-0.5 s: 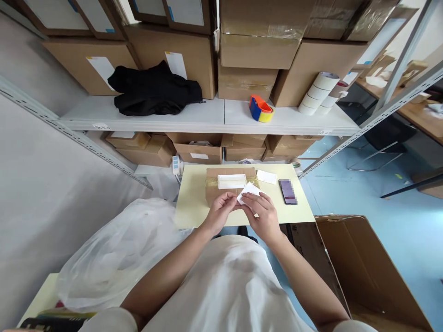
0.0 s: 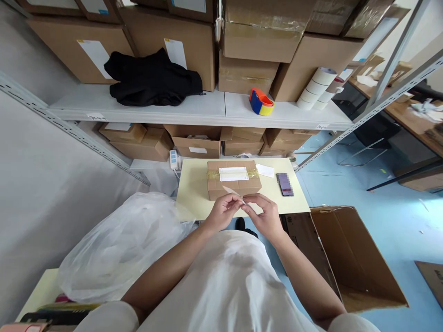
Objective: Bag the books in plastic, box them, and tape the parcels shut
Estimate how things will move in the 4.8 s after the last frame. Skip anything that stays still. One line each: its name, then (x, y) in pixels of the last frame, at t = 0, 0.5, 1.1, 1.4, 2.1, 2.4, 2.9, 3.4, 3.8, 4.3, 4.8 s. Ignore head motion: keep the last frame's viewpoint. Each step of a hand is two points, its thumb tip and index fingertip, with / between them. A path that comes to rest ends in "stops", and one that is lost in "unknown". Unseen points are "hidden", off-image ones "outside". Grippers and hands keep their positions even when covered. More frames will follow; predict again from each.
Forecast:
white adhesive label: (234, 194) (229, 192) (261, 167) (268, 161) (252, 160) (249, 156) (252, 177) (244, 184) (234, 175) stops
label backing paper: hidden hidden (214, 162) (207, 132) (225, 127) hidden hidden hidden hidden hidden hidden
left hand: (242, 201)/(242, 206) (230, 204)/(230, 210) (194, 173)/(195, 176) (202, 145)/(204, 147) (263, 177)/(258, 171) (258, 179)/(252, 176) (242, 182)/(243, 187) (231, 186)/(225, 182) (221, 176)/(211, 169) (219, 174)/(208, 164) (220, 176)/(210, 164)
right hand: (243, 206)/(241, 202) (239, 203)/(238, 205) (278, 173)/(278, 177) (279, 173)/(278, 175) (261, 166)/(258, 170) (260, 175)/(251, 173) (269, 169)/(268, 166) (259, 179)/(258, 183) (248, 173)/(250, 170) (245, 173)/(246, 169) (244, 175)/(246, 170)

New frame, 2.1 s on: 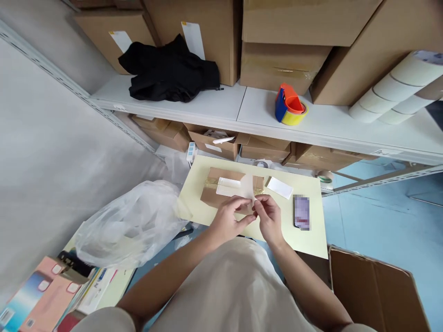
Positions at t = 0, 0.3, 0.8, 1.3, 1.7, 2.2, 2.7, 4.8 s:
white adhesive label: (248, 188) (244, 182) (243, 209) (236, 211) (235, 192) (234, 191) (234, 191) hidden
left hand: (255, 216)/(252, 204) (247, 215)/(243, 208) (229, 213)/(229, 217) (219, 209)/(216, 201) (219, 189)/(212, 178) (219, 185)/(211, 171) (219, 187)/(213, 171) unknown
right hand: (256, 201)/(254, 202) (248, 215)/(239, 206) (267, 207)/(268, 201) (255, 211)/(254, 214) (249, 194)/(255, 190) (249, 191)/(252, 186) (247, 193)/(252, 186) unknown

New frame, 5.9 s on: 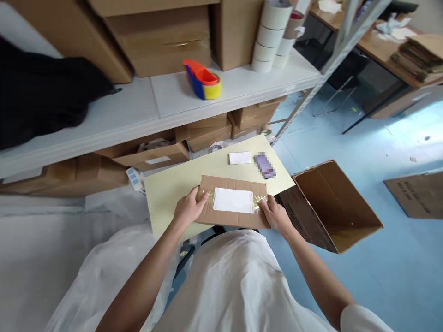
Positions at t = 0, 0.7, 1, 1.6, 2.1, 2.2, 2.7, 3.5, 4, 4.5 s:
taped cardboard parcel: (233, 202) (340, 203) (311, 190) stops
white adhesive label: (233, 200) (383, 197) (358, 187) hidden hidden hidden hidden hidden hidden hidden
left hand: (206, 193)/(202, 189) (372, 187)/(362, 176) (313, 178)/(302, 171) (182, 230)/(185, 224) (164, 326)/(163, 318) outside outside outside outside outside
right hand: (262, 200)/(264, 198) (381, 230)/(387, 229) (347, 221)/(352, 216) (233, 204)/(228, 198) (189, 232)/(187, 231) (183, 245)/(181, 247) outside outside outside outside

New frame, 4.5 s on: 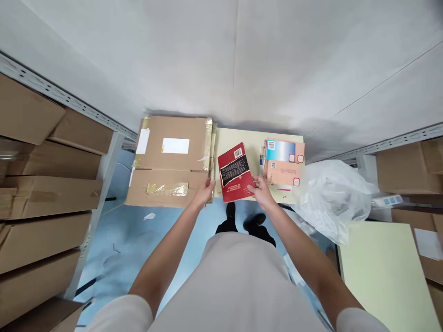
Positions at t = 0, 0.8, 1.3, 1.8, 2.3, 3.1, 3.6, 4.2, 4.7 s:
red book: (235, 172) (273, 188) (371, 273) outside outside outside outside outside outside
left hand: (216, 179)/(214, 179) (243, 199)/(248, 171) (357, 294)/(355, 259) outside/(426, 327) outside/(430, 314) outside unknown
right hand: (246, 185)/(251, 180) (340, 206)/(349, 193) outside outside outside outside outside outside outside

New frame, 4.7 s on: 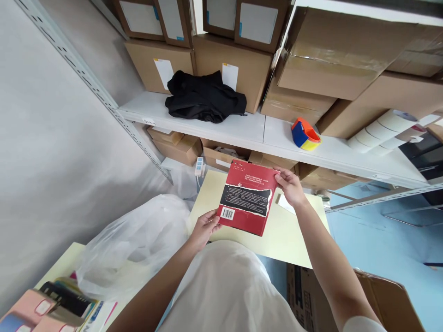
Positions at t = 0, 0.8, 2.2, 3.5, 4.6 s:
red book: (247, 196) (247, 203) (245, 201) (217, 191) (217, 190)
left hand: (220, 217)/(222, 210) (230, 223)/(231, 222) (226, 216)/(222, 197) (204, 201)/(204, 190) (225, 194)/(225, 184)
right hand: (275, 174)/(273, 169) (273, 180)/(270, 176) (258, 216)/(265, 198) (228, 202)/(232, 192) (257, 199)/(259, 193)

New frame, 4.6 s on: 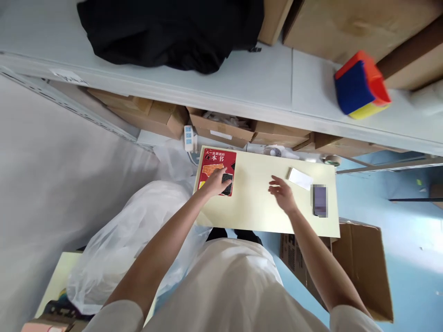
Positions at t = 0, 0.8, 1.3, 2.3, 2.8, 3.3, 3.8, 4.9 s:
orange and blue tape dispenser: (361, 87) (350, 88) (387, 144) (298, 203) stops
translucent white plastic bag: hidden hidden hidden hidden hidden hidden (148, 240) (143, 256)
left hand: (231, 181)/(228, 166) (350, 89)/(340, 84) (371, 171)/(353, 149) (303, 211)/(290, 203) (264, 234)/(256, 228) (238, 247)/(234, 237) (158, 259)/(153, 246) (112, 267)/(120, 252)
right hand: (271, 186)/(272, 176) (370, 88)/(357, 92) (378, 169)/(390, 152) (299, 214)/(303, 205) (309, 222)/(319, 210) (276, 221)/(273, 210) (205, 232)/(196, 228) (156, 233)/(162, 226)

